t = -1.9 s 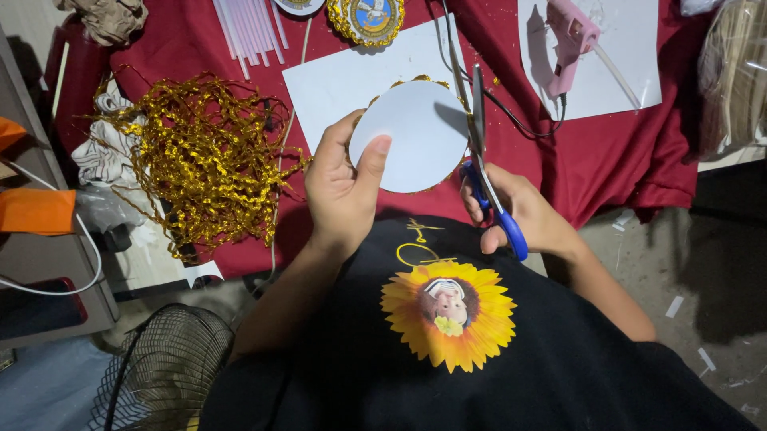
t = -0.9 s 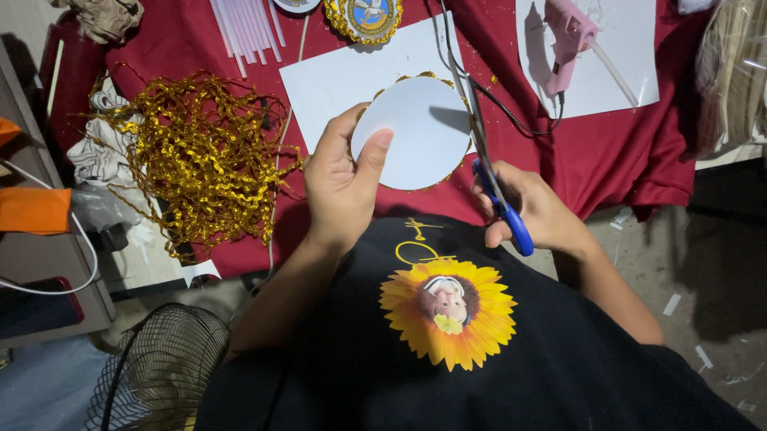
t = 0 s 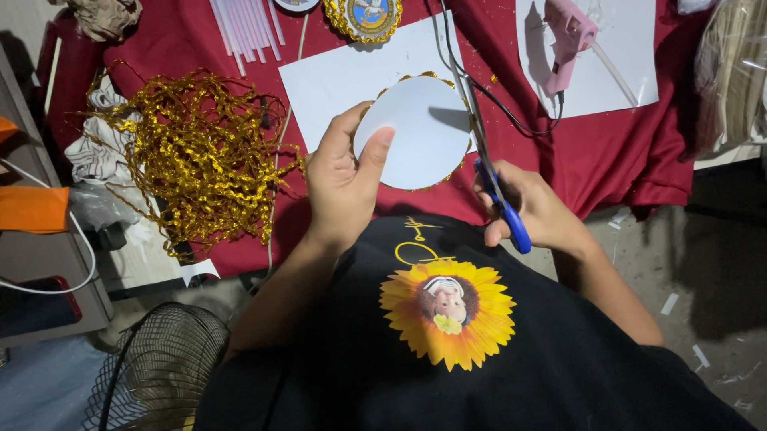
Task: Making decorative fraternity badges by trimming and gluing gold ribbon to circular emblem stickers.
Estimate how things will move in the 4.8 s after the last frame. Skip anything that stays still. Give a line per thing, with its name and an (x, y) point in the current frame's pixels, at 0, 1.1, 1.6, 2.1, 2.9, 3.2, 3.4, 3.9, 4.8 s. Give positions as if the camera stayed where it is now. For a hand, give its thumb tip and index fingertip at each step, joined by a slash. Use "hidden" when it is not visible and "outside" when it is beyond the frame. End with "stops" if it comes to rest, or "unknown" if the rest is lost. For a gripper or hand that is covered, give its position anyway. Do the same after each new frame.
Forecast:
round emblem badge with gold trim: (412, 132) (410, 132) (416, 132) (412, 128) (431, 135) (422, 135) (421, 124) stops
blue-handled scissors: (484, 156) (492, 166) (483, 162) (481, 165) (538, 102) (522, 112) (484, 148) (483, 146) (492, 141)
left hand: (388, 137)/(378, 102) (384, 134)/(376, 102) (392, 137)/(383, 105) (388, 131)/(379, 100) (368, 159)/(348, 104) (424, 152)/(436, 137) (423, 143)/(435, 132) (425, 145)/(432, 133) (429, 148)/(440, 134)
right hand: (482, 245)/(484, 195) (497, 249)/(483, 195) (495, 253)/(472, 199) (480, 243)/(483, 207) (478, 146)/(496, 119) (474, 173)/(490, 128) (473, 238)/(456, 164) (472, 240)/(457, 173) (451, 226)/(483, 144)

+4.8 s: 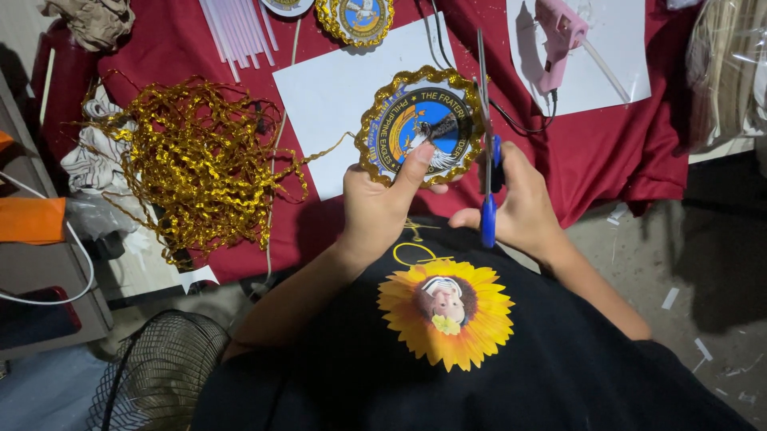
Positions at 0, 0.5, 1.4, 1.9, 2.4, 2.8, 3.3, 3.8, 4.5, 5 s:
round emblem badge with gold trim: (421, 129) (420, 128) (425, 128) (424, 126) (423, 123) (410, 113) (418, 116) (429, 123) (400, 118) (378, 98)
blue-handled scissors: (488, 141) (493, 144) (503, 153) (505, 156) (505, 153) (508, 131) (506, 142) (498, 150) (472, 182) (472, 182)
left hand: (425, 149)/(436, 135) (423, 146)/(432, 133) (427, 146)/(439, 137) (425, 146)/(435, 133) (423, 144)/(433, 129) (395, 133)/(408, 142) (422, 138)/(424, 124) (434, 142)/(434, 129) (393, 131)/(396, 125) (375, 127)/(381, 127)
right hand: (449, 227)/(479, 145) (460, 218)/(493, 165) (483, 226)/(512, 182) (483, 230)/(508, 179) (482, 230)/(504, 186) (503, 167)/(526, 158) (515, 173)/(528, 165) (479, 113)/(479, 117) (464, 92)/(462, 84) (446, 102)/(451, 91)

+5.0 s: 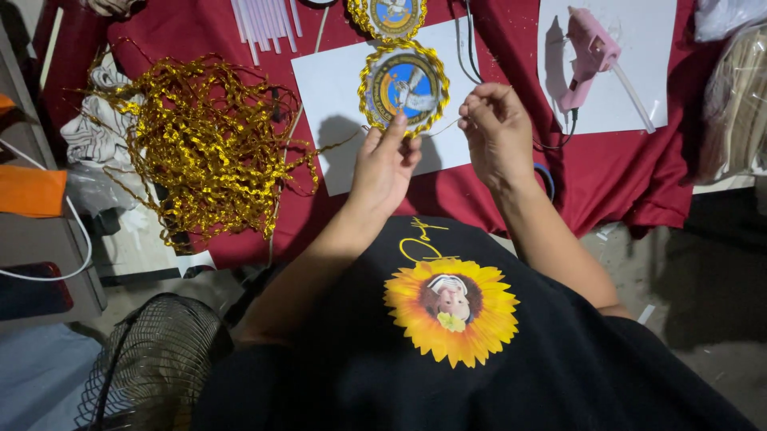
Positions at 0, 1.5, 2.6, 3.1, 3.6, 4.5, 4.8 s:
round emblem badge with gold trim: (404, 89) (453, 119) (465, 125) (472, 117) (479, 127) (471, 143) (447, 122)
left hand: (397, 119)/(402, 119) (409, 120)/(409, 106) (448, 141)/(450, 113) (446, 145)/(450, 116) (459, 150)/(468, 123) (460, 147)/(466, 119) (413, 109)/(421, 96)
right hand: (473, 100)/(479, 90) (482, 130)/(474, 118) (466, 133)/(471, 125) (465, 130)/(471, 124) (471, 131)/(483, 129) (473, 137)/(481, 129) (524, 120)/(536, 107)

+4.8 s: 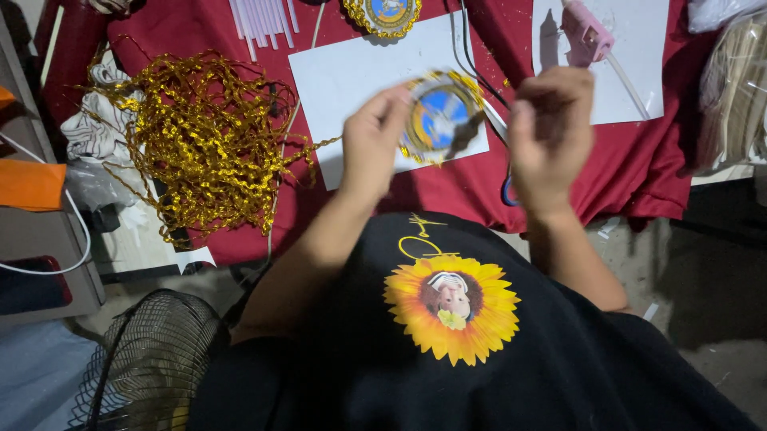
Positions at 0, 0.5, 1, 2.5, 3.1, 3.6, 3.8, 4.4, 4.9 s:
round emblem badge with gold trim: (440, 116) (389, 96) (388, 99) (388, 99) (390, 69) (385, 28) (383, 12) stops
gold ribbon strand: (330, 141) (330, 141) (330, 141) (330, 141) (330, 141) (330, 141) (332, 129) (382, 129) (383, 129)
left hand: (405, 102)/(413, 89) (411, 109)/(405, 88) (434, 111)/(433, 99) (383, 134)/(390, 138) (356, 204)/(355, 202) (380, 176)/(376, 158) (386, 167)/(378, 142) (388, 162)/(384, 139) (386, 161)/(383, 136)
right hand: (514, 109)/(525, 95) (497, 126)/(503, 98) (459, 143)/(459, 106) (429, 90)/(432, 59) (405, 38)/(408, 37) unknown

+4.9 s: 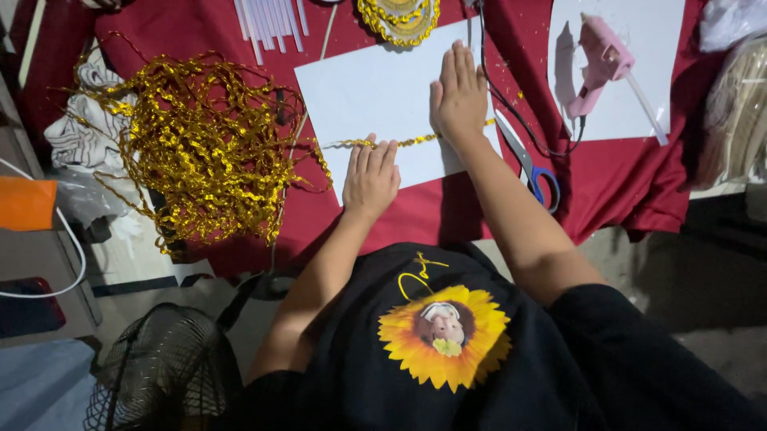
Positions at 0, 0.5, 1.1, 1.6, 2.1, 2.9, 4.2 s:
gold ribbon strand: (403, 144) (401, 135) (398, 132) (397, 135) (397, 136) (398, 138) (421, 158)
left hand: (395, 167)/(394, 141) (393, 163)/(392, 137) (391, 161)/(390, 136) (392, 163)/(390, 138) (391, 163)/(390, 138) (393, 162)/(391, 137) (404, 172)/(407, 152)
right hand: (436, 83)/(452, 49) (449, 85)/(461, 63) (464, 69)/(482, 48) (479, 59)/(475, 55) (466, 54)/(473, 50) (480, 62)/(470, 75) (437, 143)/(438, 116)

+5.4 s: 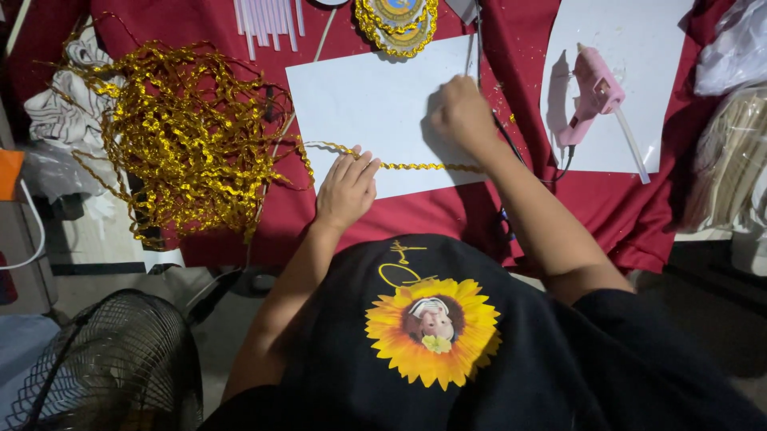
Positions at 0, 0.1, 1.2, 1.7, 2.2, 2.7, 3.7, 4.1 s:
gold ribbon strand: (398, 166) (397, 166) (392, 163) (392, 164) (386, 179) (359, 135) (361, 140) (378, 172)
left hand: (372, 178)/(377, 160) (372, 178)/(376, 160) (372, 176)/(377, 158) (371, 175)/(376, 158) (377, 161)/(385, 150) (356, 179)/(364, 162) (378, 170)/(381, 159) (369, 175)/(370, 171)
right hand: (441, 114)/(444, 100) (458, 93)/(458, 87) (425, 78)/(433, 49) (454, 43)/(457, 41) (414, 150)/(403, 139) (403, 159)/(387, 139) (391, 170)/(375, 143) (417, 126)/(427, 89)

